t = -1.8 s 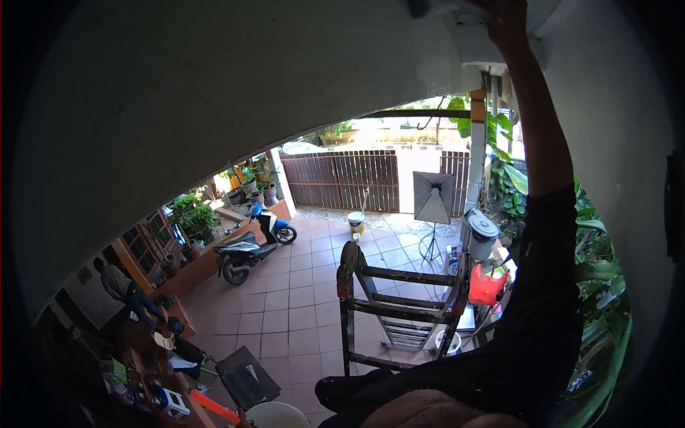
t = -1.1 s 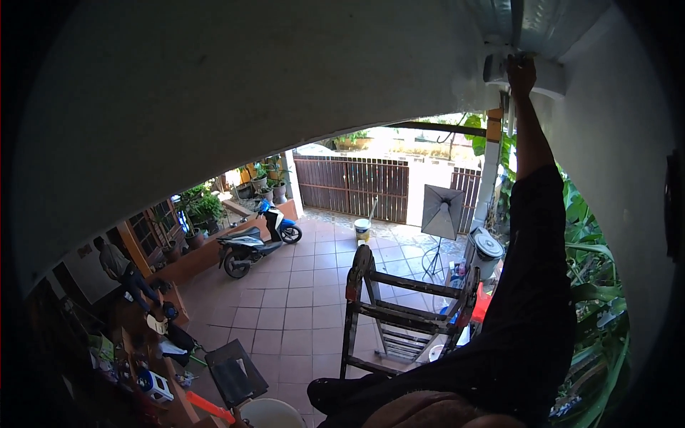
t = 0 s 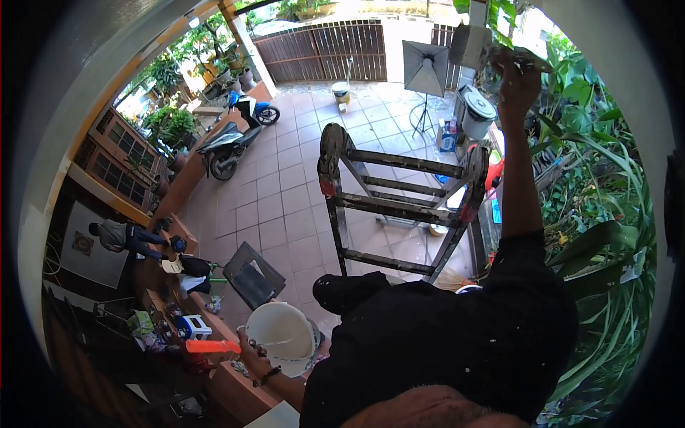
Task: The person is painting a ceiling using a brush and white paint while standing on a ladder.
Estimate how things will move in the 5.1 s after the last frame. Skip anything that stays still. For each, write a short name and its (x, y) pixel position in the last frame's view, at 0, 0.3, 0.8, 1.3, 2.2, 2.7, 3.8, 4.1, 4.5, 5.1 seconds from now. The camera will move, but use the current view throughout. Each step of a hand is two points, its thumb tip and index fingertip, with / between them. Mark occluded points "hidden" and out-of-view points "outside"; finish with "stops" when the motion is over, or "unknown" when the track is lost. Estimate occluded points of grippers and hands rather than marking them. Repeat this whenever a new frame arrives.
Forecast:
wide paint brush: (492, 51) (460, 76) (443, 85) (434, 88) (440, 86) (441, 95) (432, 93) (428, 95) (425, 92) (431, 87)
white paint bucket: (281, 338) (277, 328) (260, 270) (280, 200) (367, 110) (380, 123) (384, 124) (382, 126) (376, 121) (374, 123)
orange-handled paint roller: (225, 347) (217, 316) (179, 247) (232, 134) (325, 53) (343, 55) (349, 63) (345, 59) (341, 52) (347, 54)
left hand: (236, 330)/(247, 340) (233, 309)/(241, 319) (217, 243)/(218, 253) (268, 148)/(254, 163) (347, 66)/(343, 76) (366, 76)/(366, 84) (372, 81)/(370, 91) (370, 81)/(368, 88) stops
right hand: (506, 54)/(511, 56) (467, 73)/(470, 74) (448, 85)/(454, 75) (441, 87)/(444, 80) (442, 90)/(446, 81) (442, 91)/(449, 83) (430, 101)/(434, 87) (427, 102)/(430, 91) (426, 99)/(427, 91) (431, 97)/(433, 86)

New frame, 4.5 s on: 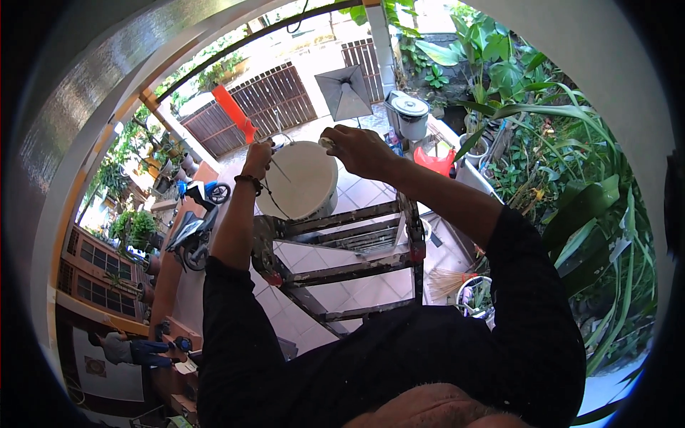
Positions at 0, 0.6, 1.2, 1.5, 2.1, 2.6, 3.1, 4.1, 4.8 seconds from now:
wide paint brush: (326, 144) (331, 136) (349, 131) (342, 136) (343, 140) (309, 133) (319, 148) (332, 158) (328, 156)
white paint bucket: (302, 181) (301, 183) (305, 182) (303, 182) (306, 184) (307, 185) (304, 182) (316, 183) (314, 182)
orange-handled paint roller: (244, 126) (251, 126) (252, 123) (253, 125) (261, 122) (261, 122) (255, 121) (264, 105) (255, 108)
left hand: (271, 141)/(274, 148) (276, 143)/(279, 149) (278, 141)/(281, 148) (278, 141)/(278, 150) (283, 139)/(286, 147) (285, 139)/(290, 146) (280, 137)/(285, 142) (289, 124)/(294, 132) (284, 131)/(290, 136)
right hand: (329, 151)/(327, 141) (334, 146)/(332, 134) (348, 130)/(356, 117) (343, 133)/(354, 117) (333, 120)/(349, 106) (290, 117)/(303, 100) (303, 137)/(310, 124) (313, 140)/(316, 131) (316, 147)/(320, 134)

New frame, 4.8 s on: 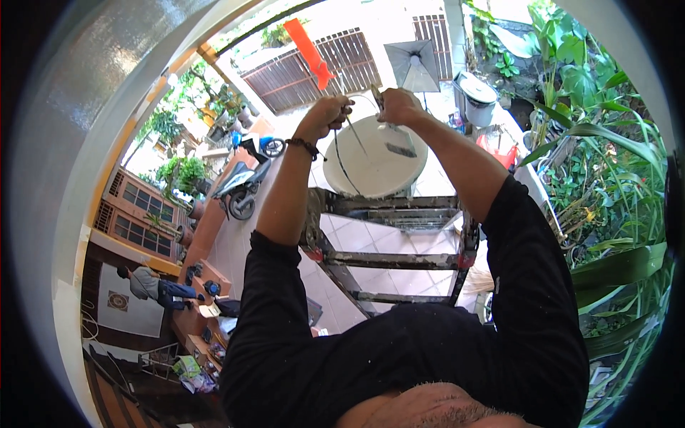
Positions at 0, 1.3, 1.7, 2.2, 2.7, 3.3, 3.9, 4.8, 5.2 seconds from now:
wide paint brush: (394, 133) (377, 131) (381, 131) (382, 124) (388, 124) (362, 95) (334, 102) (369, 127) (393, 121)
white paint bucket: (375, 157) (376, 159) (375, 161) (376, 159) (378, 157) (362, 144) (321, 137) (367, 149) (381, 143)
orange-handled paint roller: (320, 72) (323, 73) (321, 71) (322, 71) (322, 70) (302, 42) (238, 39) (336, 38) (377, 7)
left hand: (350, 100)/(356, 106) (348, 102)/(356, 111) (347, 101)/(354, 108) (349, 101)/(356, 108) (344, 98)/(353, 105) (334, 63)/(337, 78) (281, 65)/(284, 77) (356, 72)/(347, 81) (391, 52)/(375, 60)
right hand: (382, 121)/(388, 107) (367, 119)/(372, 110) (369, 117)/(371, 108) (370, 110)/(375, 99) (371, 106)/(379, 93) (361, 93)/(360, 83) (337, 105)/(331, 89) (365, 117)/(364, 114) (383, 112)/(382, 95)

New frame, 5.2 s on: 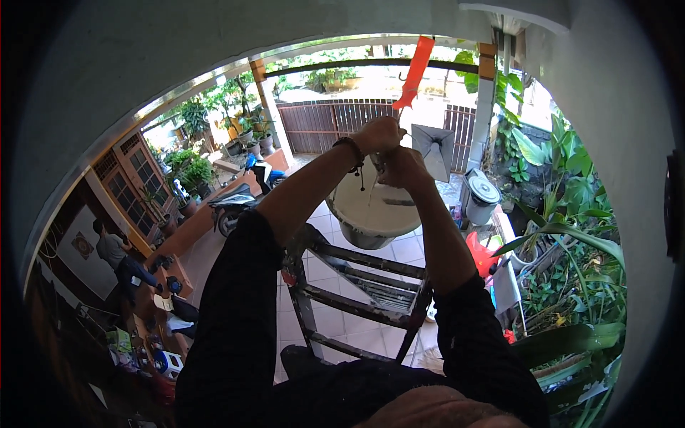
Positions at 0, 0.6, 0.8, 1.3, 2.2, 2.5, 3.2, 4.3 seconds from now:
wide paint brush: (391, 190) (409, 156) (417, 152) (389, 223) (381, 259) (378, 247) (356, 239) (365, 197)
white paint bucket: (375, 205) (399, 185) (404, 195) (365, 251) (334, 281) (330, 265) (340, 260) (350, 269)
orange-handled paint roller: (409, 92) (418, 121) (396, 174) (377, 197) (353, 134) (207, 167) (120, 288) (211, 382)
left hand: (407, 132)/(393, 135) (437, 79)/(432, 77) (468, 68)/(464, 64) (415, 120)/(397, 115) (350, 203)/(354, 177) (282, 231)/(286, 195) (244, 287)/(262, 263) (268, 356)/(293, 334)
right hand: (385, 180)/(388, 166) (406, 159)/(413, 143) (422, 158)/(431, 140) (394, 230)/(397, 214) (387, 263)/(393, 252) (385, 252)/(391, 239) (367, 242)/(365, 225) (362, 192)/(366, 174)

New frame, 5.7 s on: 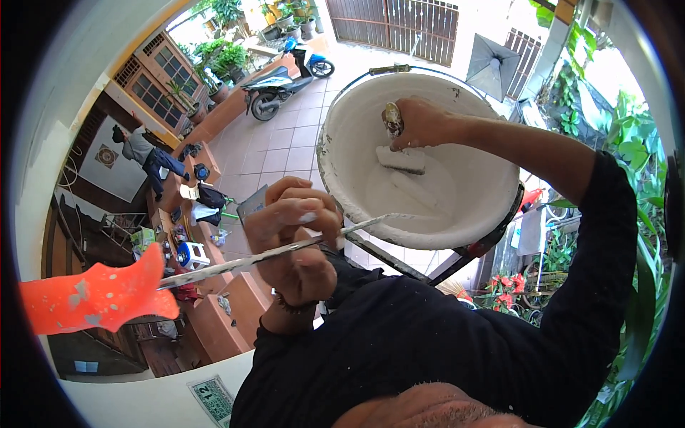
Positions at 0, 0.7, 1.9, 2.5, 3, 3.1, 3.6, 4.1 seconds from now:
wide paint brush: (398, 148) (413, 130) (442, 132) (440, 139) (440, 133) (443, 132) (502, 106) hidden
orange-handled paint roller: (134, 289) (200, 231) stops
left hand: (306, 271)/(308, 199) (283, 203)/(297, 171) (346, 88)/(367, 98) (343, 96)/(362, 108) (340, 94)/(363, 107) (339, 98)/(362, 108) (335, 98)/(355, 108) (339, 99)/(360, 103)
right hand: (398, 146)/(399, 131) (415, 131)/(422, 119) (450, 134)/(456, 122) (450, 147)/(456, 136) (450, 141)/(456, 131) (453, 141)/(458, 132) (521, 104)/(521, 107) unknown

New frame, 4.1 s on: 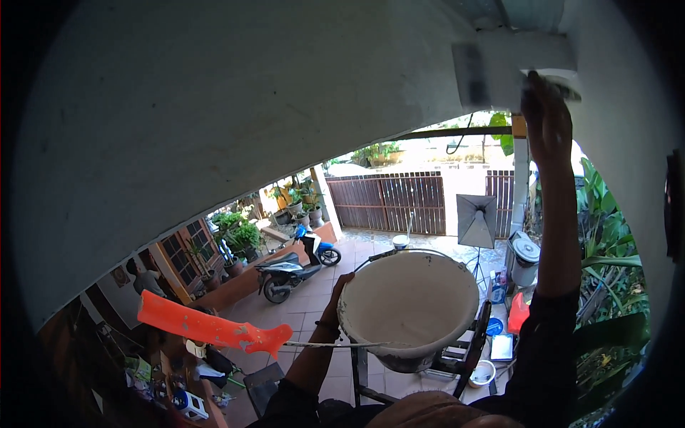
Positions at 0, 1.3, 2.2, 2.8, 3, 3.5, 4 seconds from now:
wide paint brush: (508, 79) outside outside outside outside outside outside
right hand: (530, 97)/(531, 72) (519, 13)/outside outside outside outside outside outside

